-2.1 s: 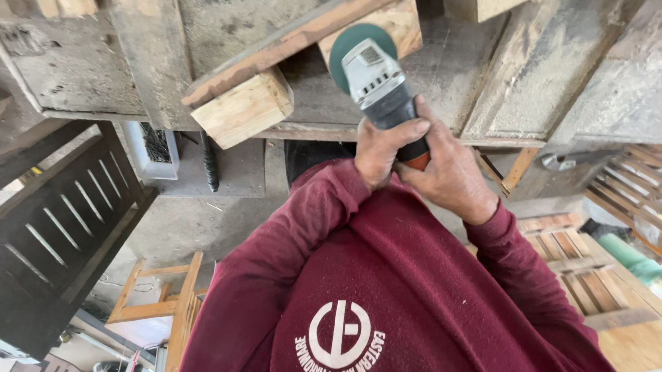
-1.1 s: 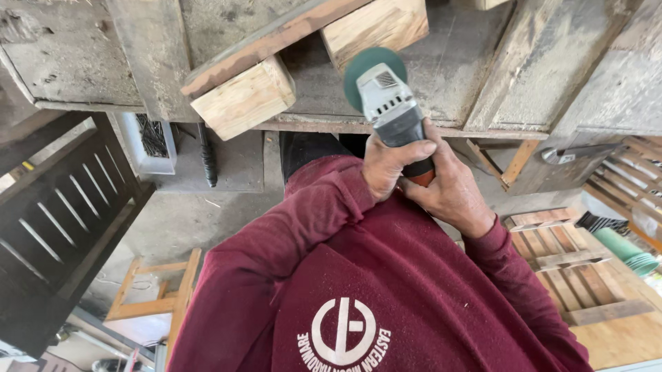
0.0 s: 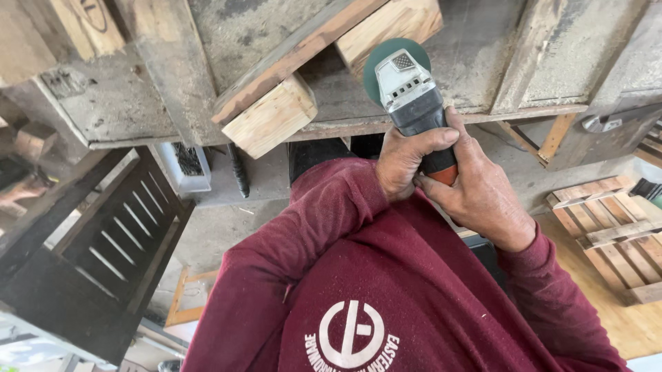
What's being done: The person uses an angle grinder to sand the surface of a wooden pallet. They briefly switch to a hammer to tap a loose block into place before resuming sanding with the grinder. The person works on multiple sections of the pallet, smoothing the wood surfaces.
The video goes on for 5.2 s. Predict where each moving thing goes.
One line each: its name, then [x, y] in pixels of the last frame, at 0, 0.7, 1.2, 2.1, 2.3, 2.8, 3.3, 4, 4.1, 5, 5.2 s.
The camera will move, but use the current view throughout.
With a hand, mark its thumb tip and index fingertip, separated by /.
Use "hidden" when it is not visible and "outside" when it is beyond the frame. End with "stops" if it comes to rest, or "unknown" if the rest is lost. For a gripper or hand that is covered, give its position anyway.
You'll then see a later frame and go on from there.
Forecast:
angle grinder with green disc: [415, 107] [439, 96] [444, 61] outside outside outside outside outside outside [561, 14] [558, 9]
left hand: [449, 133]/[448, 119] [468, 130]/[466, 106] [483, 89]/[475, 71] outside outside outside outside outside outside [614, 45]/[596, 25] [609, 31]/[591, 15]
right hand: [422, 184]/[457, 112] [430, 162]/[475, 96] [456, 140]/[492, 54] outside outside outside outside [599, 54]/outside [588, 60]/outside [553, 92]/[611, 6] [548, 94]/[605, 12]

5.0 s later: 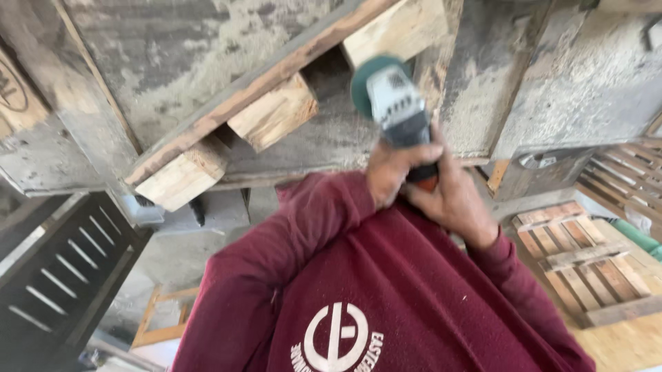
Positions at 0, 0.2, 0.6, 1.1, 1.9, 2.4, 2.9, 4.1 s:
angle grinder with green disc: [403, 124] [404, 118] [416, 115] [422, 127] [451, 106] [469, 90] [429, 105] [462, 83]
left hand: [436, 154]/[431, 133] [435, 141]/[430, 123] [446, 147]/[443, 131] [453, 149]/[447, 127] [483, 131]/[477, 109] [500, 120]/[496, 102] [467, 131]/[462, 114] [499, 108]/[489, 87]
right hand: [407, 182]/[441, 119] [406, 182]/[441, 120] [417, 180]/[453, 119] [422, 185]/[457, 122] [449, 164]/[488, 101] [461, 150]/[507, 88] [437, 167]/[468, 100] [456, 149]/[499, 82]

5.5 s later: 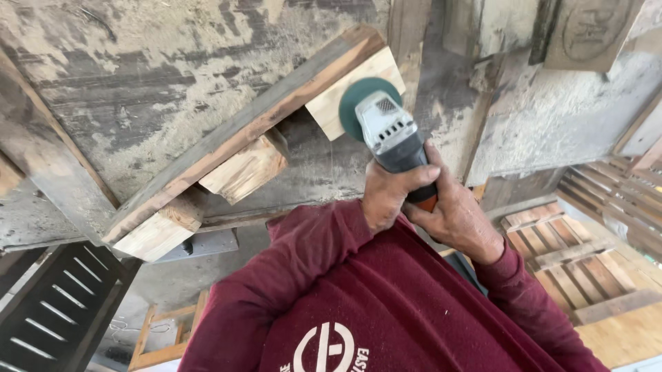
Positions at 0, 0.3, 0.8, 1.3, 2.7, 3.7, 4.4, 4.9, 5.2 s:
angle grinder with green disc: [399, 149] [401, 152] [406, 118] [377, 156] [393, 222] [389, 216] [374, 218] [365, 217] [388, 245]
wooden pallet plank with three blocks: [240, 164] [240, 164] [240, 164] [240, 164] [240, 164] [240, 164] [224, 135] [231, 124] [293, 151]
left hand: [433, 166]/[428, 145] [435, 169]/[424, 140] [433, 157]/[430, 134] [410, 169]/[402, 143] [343, 302]/[354, 259] [325, 252]/[325, 221] [217, 108]/[199, 61] [238, 131]/[173, 61] [265, 144]/[265, 84]
right hand: [406, 201]/[434, 131] [407, 200]/[436, 135] [408, 192]/[437, 127] [388, 207]/[406, 134] [367, 243]/[389, 212] [372, 229]/[388, 204] [356, 233]/[372, 202] [347, 238]/[361, 207] [375, 256]/[384, 234]

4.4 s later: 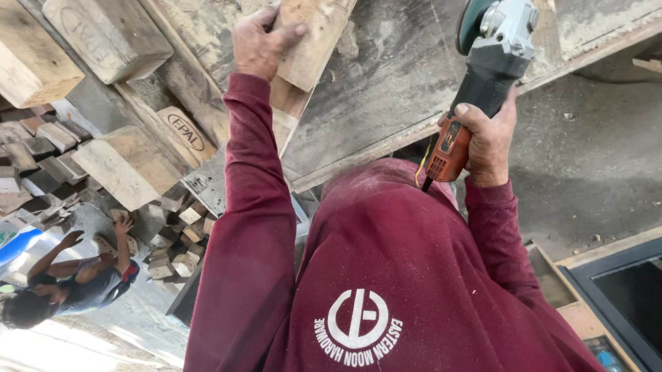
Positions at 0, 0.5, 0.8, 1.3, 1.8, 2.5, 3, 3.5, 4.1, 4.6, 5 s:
angle grinder with green disc: [486, 85] [477, 91] [524, 124] [527, 164] [531, 147] [506, 132] [495, 144] [461, 157] [459, 155] [452, 149] [455, 151]
wooden pallet plank with three blocks: [308, 39] [311, 29] [364, 27] [349, 5] outside [361, 28] [361, 28] [332, 41] [331, 51] [337, 50] [339, 50]
left hand: [307, 31]/[291, 4] [335, 58]/[273, 9] [359, 60]/outside [332, 58]/outside [382, 103]/[426, 28] [422, 207]/[464, 170] [446, 204]/[465, 188] [422, 50]/[400, 65] [412, 59]/[396, 69] [417, 63]/[397, 75] [417, 66]/[399, 78]
right hand: [463, 105]/[483, 71] [454, 117]/[473, 86] [502, 137]/[519, 117] [511, 175]/[517, 163] [517, 159]/[516, 141] [500, 142]/[491, 132] [489, 146]/[486, 136] [459, 173]/[449, 148] [457, 164]/[448, 141] stops

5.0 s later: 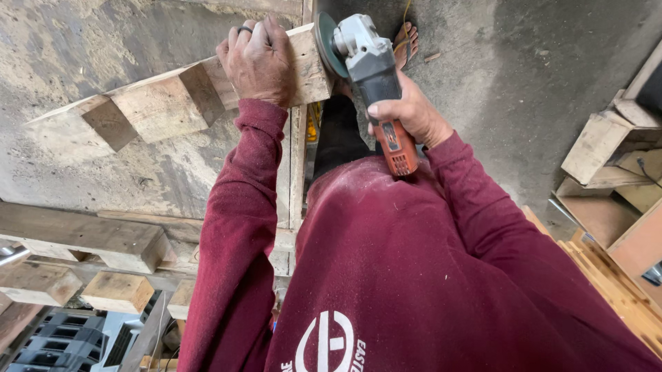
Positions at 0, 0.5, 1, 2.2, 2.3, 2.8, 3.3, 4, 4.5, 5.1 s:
angle grinder with green disc: [378, 86] [384, 90] [375, 78] [385, 122] [384, 116] [384, 88] [385, 77] [381, 54] [400, 112] [392, 108]
wooden pallet plank with three blocks: [160, 102] [159, 98] [155, 97] [160, 96] [154, 91] [153, 96] [152, 93] [164, 95] stops
left hand: [273, 22]/[275, 41] [272, 17]/[273, 39] [270, 17]/[272, 38] outside/[272, 23] [270, 2]/[271, 25] [261, 1]/[265, 25] outside/[265, 23] [271, 12]/[274, 39] [275, 10]/[276, 37] [271, 5]/[273, 32]
right hand: [373, 110]/[369, 75] [379, 115]/[373, 75] [376, 103]/[368, 77] [379, 142]/[373, 108] [381, 140]/[375, 105] [383, 110]/[374, 86] [383, 93]/[373, 69] [378, 78]/[374, 55] [398, 135]/[387, 101] [386, 131]/[381, 90]

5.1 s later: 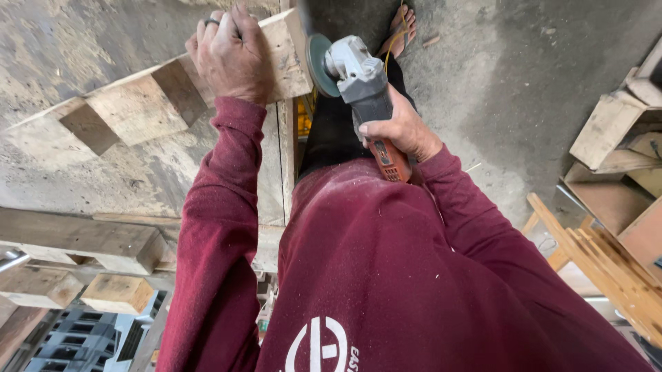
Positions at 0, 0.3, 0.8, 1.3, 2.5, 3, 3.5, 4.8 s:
angle grinder with green disc: [370, 104] [370, 102] [371, 107] [371, 85] [366, 90] [366, 91] [381, 93] [371, 62]
wooden pallet plank with three blocks: [138, 104] [139, 100] [136, 100] [136, 95] [112, 97] [95, 77] [93, 81] [167, 22]
left hand: [240, 8]/[246, 34] [242, 12]/[247, 33] [236, 5]/[243, 28] [241, 5]/[242, 32] outside/[241, 17] outside [282, 130]/[254, 102] [210, 17]/outside
right hand: [365, 129]/[359, 87] [365, 129]/[358, 89] [368, 130]/[362, 103] [369, 108]/[361, 83] [362, 110]/[358, 81] [366, 118]/[366, 96] [363, 128]/[367, 93] [347, 98]/[357, 60]

